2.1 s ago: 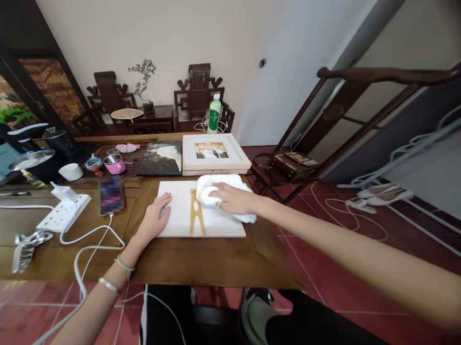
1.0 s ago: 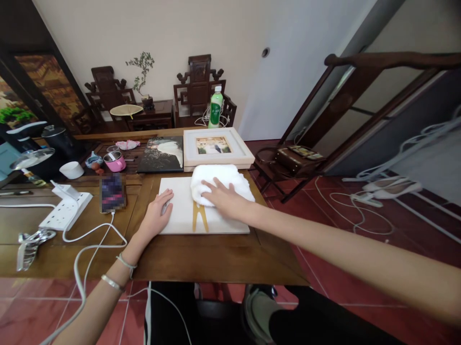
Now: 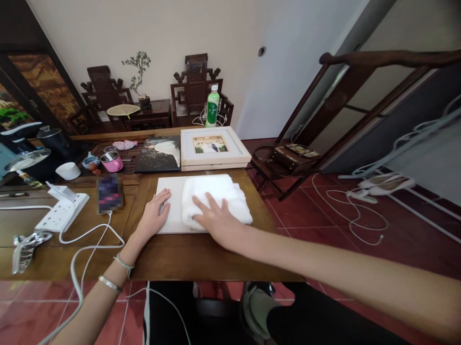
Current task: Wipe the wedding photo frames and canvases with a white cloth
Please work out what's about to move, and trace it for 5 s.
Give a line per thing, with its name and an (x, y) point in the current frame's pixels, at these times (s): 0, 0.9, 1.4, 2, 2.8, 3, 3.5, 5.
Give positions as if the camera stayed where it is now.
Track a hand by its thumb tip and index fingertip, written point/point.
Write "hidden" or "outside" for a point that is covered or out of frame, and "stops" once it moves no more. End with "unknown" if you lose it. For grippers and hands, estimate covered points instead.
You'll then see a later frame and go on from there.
white cloth: (215, 201) (210, 212) (202, 188) (207, 214) (206, 221) (204, 194) (177, 178) (217, 177)
right hand: (217, 226)/(192, 219) (210, 241)/(188, 234) (206, 204)/(184, 203) (216, 241)/(191, 238) (214, 253)/(187, 243) (206, 214)/(188, 212) (174, 190)/(167, 189) (227, 188)/(211, 191)

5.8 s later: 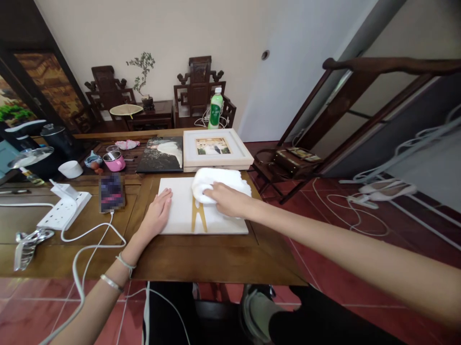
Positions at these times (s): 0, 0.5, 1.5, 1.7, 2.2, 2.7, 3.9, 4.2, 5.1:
white cloth: (220, 186) (225, 236) (211, 216) (203, 188) (208, 230) (194, 192) (182, 180) (224, 181) (225, 183)
left hand: (171, 199)/(175, 194) (171, 199)/(175, 194) (170, 203)/(175, 193) (171, 203)/(176, 193) (170, 204)/(176, 193) (163, 195)/(167, 184) (172, 204)/(176, 195) (172, 204)/(175, 195) unknown
right hand: (223, 201)/(206, 201) (232, 276)/(205, 262) (213, 247)/(187, 237) (200, 205)/(183, 200) (197, 261)/(185, 255) (180, 209)/(174, 207) (180, 188)/(174, 192) (224, 184)/(212, 188) (235, 193)/(218, 197)

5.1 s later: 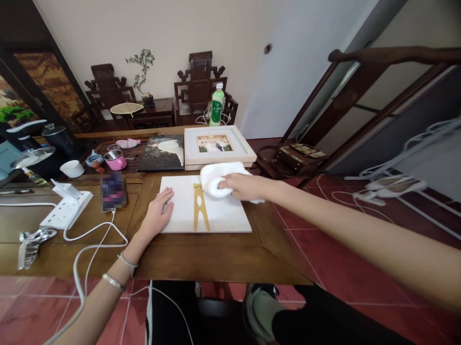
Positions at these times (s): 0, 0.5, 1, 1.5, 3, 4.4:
white cloth: (227, 181) (235, 201) (229, 182) (239, 208) (210, 182) (209, 196)
right hand: (237, 191)/(220, 195) (252, 218)/(232, 224) (243, 193)/(225, 197) (256, 229)/(234, 234) (205, 199)/(192, 196) (209, 215)/(193, 217)

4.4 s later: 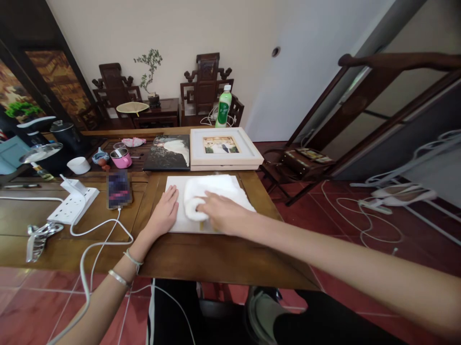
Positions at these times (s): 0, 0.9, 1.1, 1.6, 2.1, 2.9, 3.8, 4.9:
white cloth: (215, 196) (208, 190) (191, 179) (220, 180) (250, 224) (249, 211) (224, 209) (230, 223)
right hand: (216, 216)/(199, 217) (210, 198)/(198, 202) (182, 185)/(182, 189) (218, 179)/(205, 181) (273, 243)/(249, 257) (258, 238)/(231, 234) (220, 242)/(201, 231) (242, 255)/(219, 256)

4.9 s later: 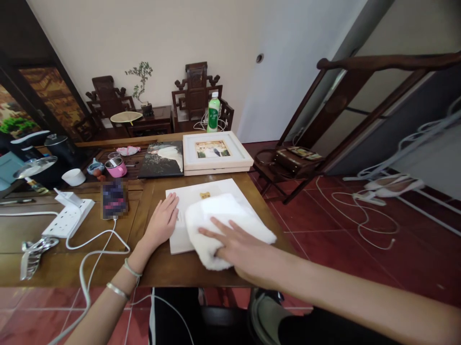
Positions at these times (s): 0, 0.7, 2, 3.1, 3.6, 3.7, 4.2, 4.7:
white cloth: (225, 227) (241, 203) (282, 161) (237, 218) (240, 227) stops
white wedding photo canvas: (209, 213) (203, 210) (222, 209) (137, 157) (146, 143) (148, 142) (150, 145) (146, 143)
black bridal photo canvas: (161, 159) (161, 159) (161, 159) hidden hidden hidden (154, 172) (155, 178)
left hand: (178, 210)/(181, 199) (162, 194)/(170, 189) (175, 250)/(183, 233) (139, 178)/(135, 164) (155, 156)/(151, 146) (156, 163)/(152, 152) (162, 171)/(158, 173) (157, 183)/(151, 186)
right hand: (237, 258)/(215, 260) (244, 223)/(223, 217) (255, 160)/(250, 145) (234, 263)/(233, 251) (172, 156)/(153, 145) stops

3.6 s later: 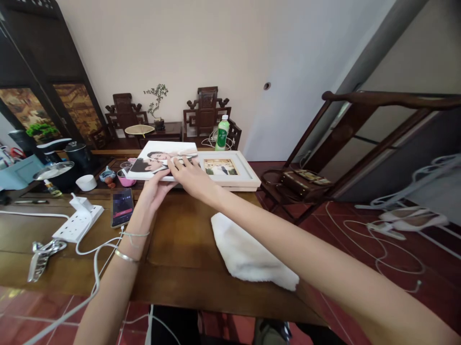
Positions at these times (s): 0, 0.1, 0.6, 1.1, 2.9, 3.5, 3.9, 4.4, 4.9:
white cloth: (250, 252) (250, 252) (250, 252) (250, 252) (250, 252) (250, 252) (253, 243) (256, 243) (258, 242)
white wedding photo canvas: (165, 159) (166, 159) (167, 161) (164, 158) (171, 176) stops
black bridal photo canvas: hidden hidden (165, 184) (166, 190) (172, 246) (171, 246) (171, 252) stops
left hand: (170, 171)/(168, 161) (171, 177)/(167, 167) (172, 183)/(168, 185) (167, 195)/(160, 197) (177, 292)/(156, 283) (174, 290)/(152, 279) (174, 304)/(153, 288) (174, 305)/(157, 293) (172, 304)/(156, 292)
right hand: (185, 172)/(168, 160) (186, 170)/(170, 160) (188, 172)/(169, 164) (186, 170)/(169, 162) (178, 195)/(170, 183) (208, 197)/(207, 196) (257, 225)/(264, 224) (270, 229)/(275, 221) (272, 228)/(281, 232)

